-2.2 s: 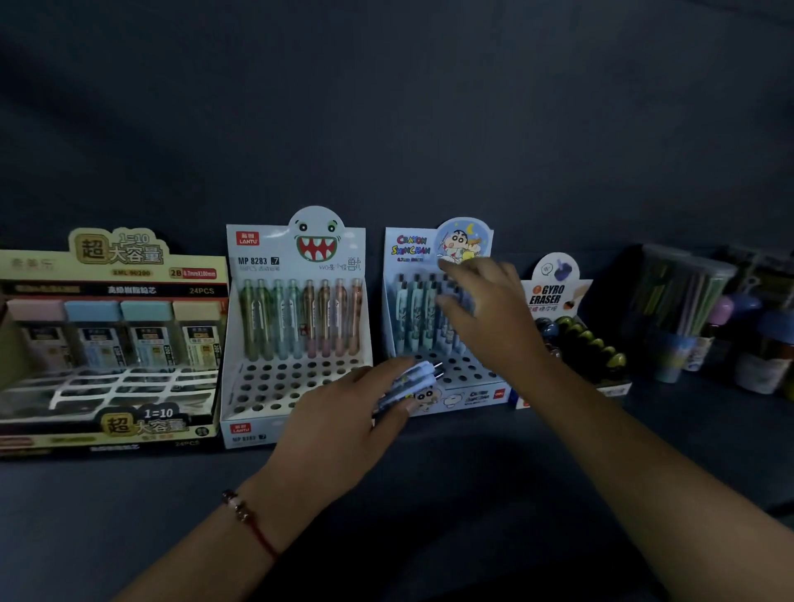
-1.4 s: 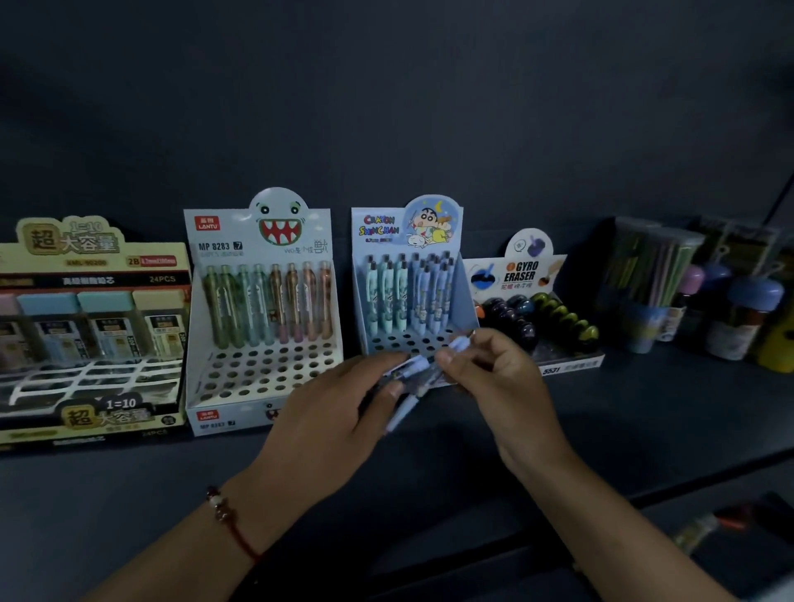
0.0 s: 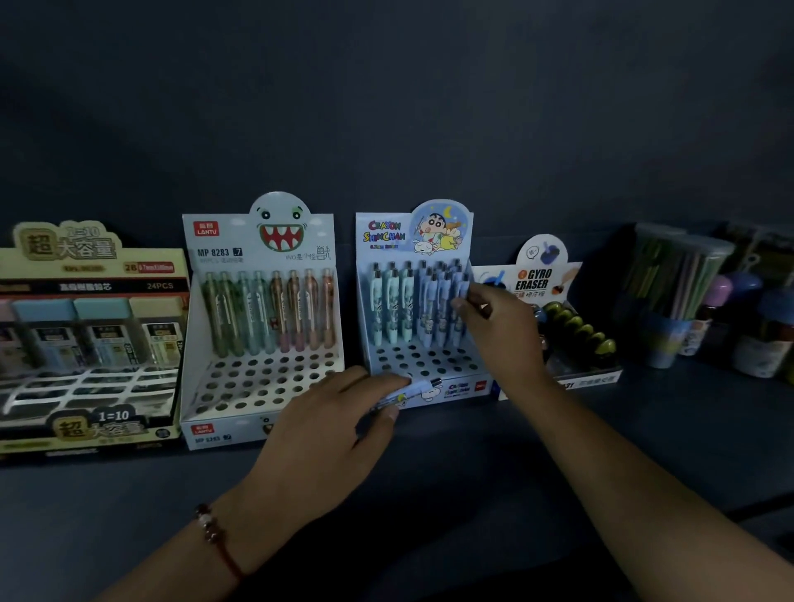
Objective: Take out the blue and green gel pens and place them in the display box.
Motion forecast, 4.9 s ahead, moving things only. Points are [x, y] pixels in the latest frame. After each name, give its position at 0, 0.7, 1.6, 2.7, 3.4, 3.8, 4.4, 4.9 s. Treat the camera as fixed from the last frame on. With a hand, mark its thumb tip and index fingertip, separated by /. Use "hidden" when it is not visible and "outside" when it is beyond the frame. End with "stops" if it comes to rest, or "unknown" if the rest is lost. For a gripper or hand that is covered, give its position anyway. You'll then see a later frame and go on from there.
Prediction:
blue gel pen: [392, 400] [402, 400] [454, 314] [434, 322] hidden hidden hidden hidden
left hand: [396, 406]/[412, 375] [397, 414]/[412, 382] [409, 438]/[413, 387] [409, 440]/[409, 391] outside unknown
right hand: [455, 299]/[460, 296] [429, 421]/[422, 376] [478, 278]/[478, 269] [431, 295]/[439, 286] outside unknown

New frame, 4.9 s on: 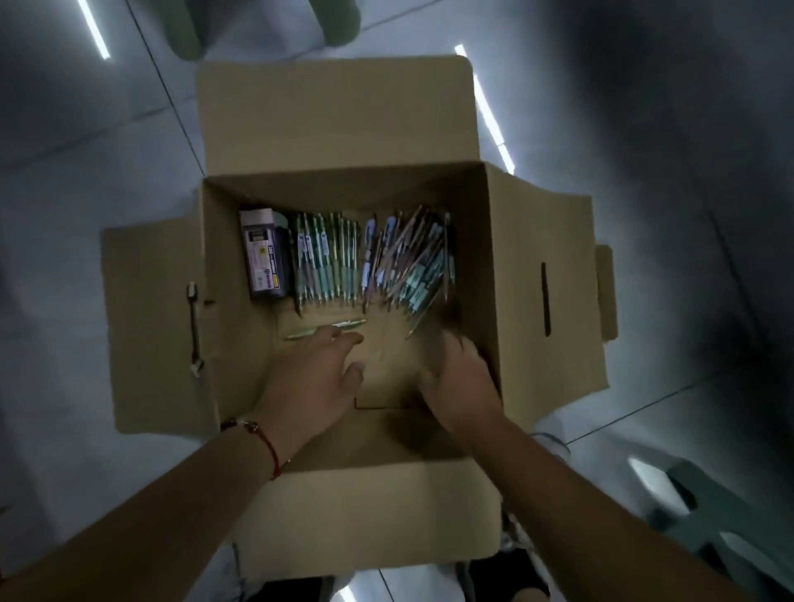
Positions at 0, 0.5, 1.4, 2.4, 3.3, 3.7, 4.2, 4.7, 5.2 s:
bunch of mint green gel pens: [421, 283] [399, 270] [320, 294] hidden hidden hidden hidden hidden hidden
left hand: [361, 360]/[362, 331] [355, 329]/[360, 306] [365, 303]/[373, 316] unknown
right hand: [418, 367]/[445, 330] [405, 271]/[427, 283] [346, 350]/[340, 343] unknown

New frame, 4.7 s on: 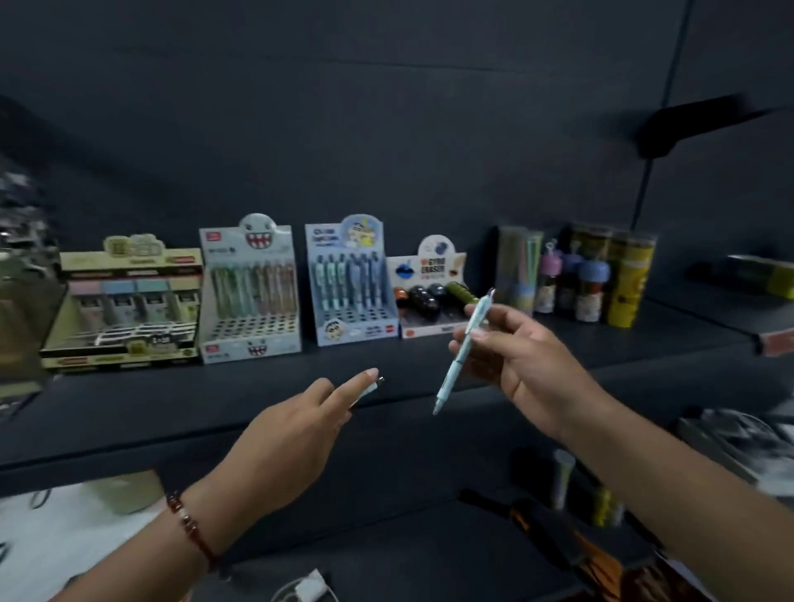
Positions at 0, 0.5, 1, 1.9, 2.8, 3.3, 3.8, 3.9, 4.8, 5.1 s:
bunch of mint green gel pens: [365, 392] [317, 331] [302, 329] [278, 309] [284, 304] [294, 319] [304, 337] [302, 335] stops
mint green gel pen: [463, 353] [364, 262] [331, 280] [323, 292] hidden hidden hidden hidden hidden hidden
mint green gel pen: hidden hidden hidden hidden hidden [321, 324] [323, 274] [320, 276] [322, 287] [323, 289]
left hand: [347, 415]/[369, 354] [310, 343]/[325, 302] [295, 338]/[313, 310] [275, 318]/[288, 284] [281, 317]/[290, 282] [294, 331]/[305, 293] [298, 341]/[316, 315] [296, 339]/[313, 313] stops
right hand: [472, 332]/[466, 314] [371, 251]/[369, 246] [332, 267]/[343, 255] [323, 285]/[319, 292] [280, 314]/[271, 312] [347, 292]/[350, 302] [329, 245]/[342, 252] [327, 249]/[340, 254] [322, 265]/[336, 269] [320, 268]/[335, 272]

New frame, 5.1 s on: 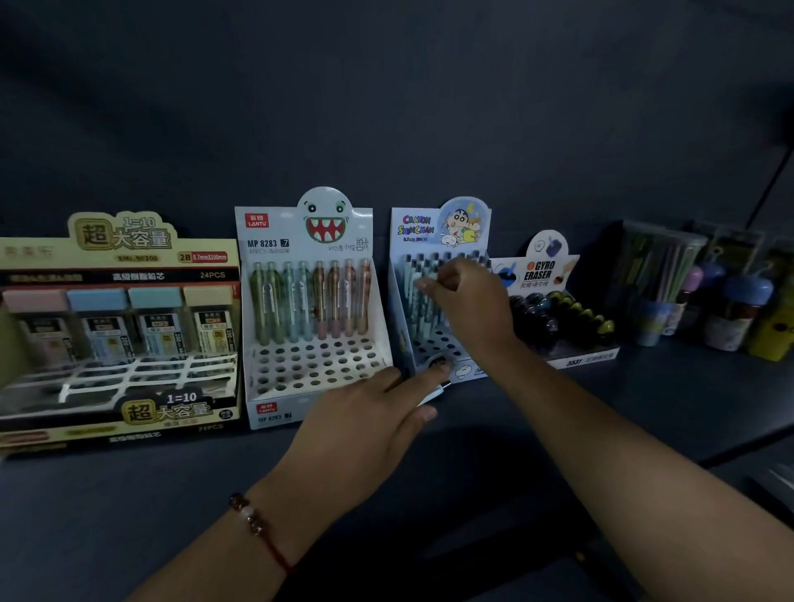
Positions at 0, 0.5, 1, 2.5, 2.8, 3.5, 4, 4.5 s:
mint green gel pen: hidden hidden hidden hidden hidden [393, 378] [442, 416] [449, 296]
left hand: [430, 403]/[444, 357] [427, 394]/[438, 349] [437, 419]/[464, 364] [428, 391]/[443, 356] [424, 391]/[440, 354] [420, 382]/[422, 363] [469, 430]/[454, 407] [455, 418]/[448, 346]
right hand: [420, 277]/[436, 282] [436, 303]/[443, 293] [441, 411]/[431, 411] [456, 263]/[456, 252] [443, 269]/[447, 260] [446, 322]/[442, 299] [473, 412]/[466, 397] [474, 263]/[468, 240]

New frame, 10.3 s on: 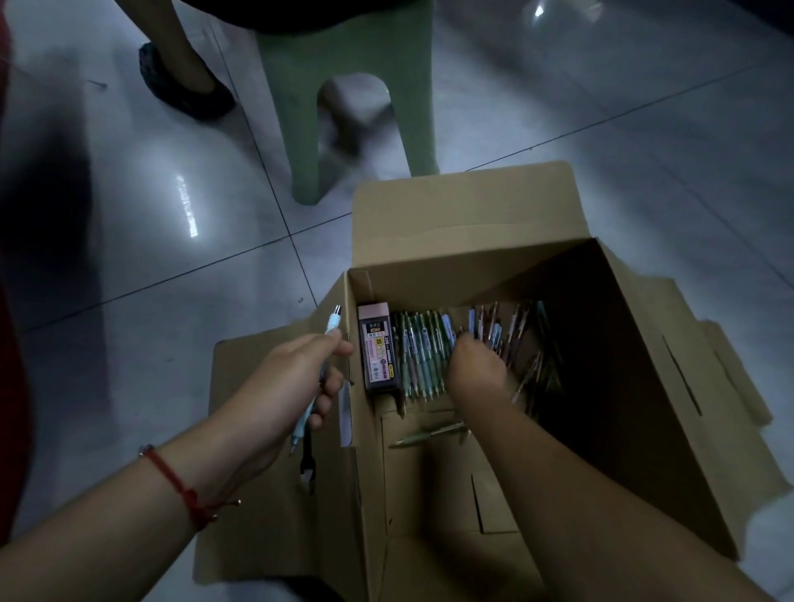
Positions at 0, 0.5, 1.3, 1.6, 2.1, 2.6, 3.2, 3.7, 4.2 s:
mint green gel pen: [316, 379] [358, 287] [331, 348] [343, 326] hidden hidden hidden hidden hidden
blue gel pen: [450, 339] [368, 297] [337, 356] [354, 320] hidden hidden hidden hidden hidden
blue gel pen: hidden [474, 343] [466, 340] [458, 342] hidden hidden hidden hidden hidden
left hand: [335, 327]/[356, 344] [374, 276]/[391, 288] [351, 321]/[362, 322] [363, 319]/[375, 318] unknown
right hand: [466, 358]/[463, 349] [348, 351]/[346, 330] [467, 356]/[473, 365] [454, 350]/[456, 355] unknown

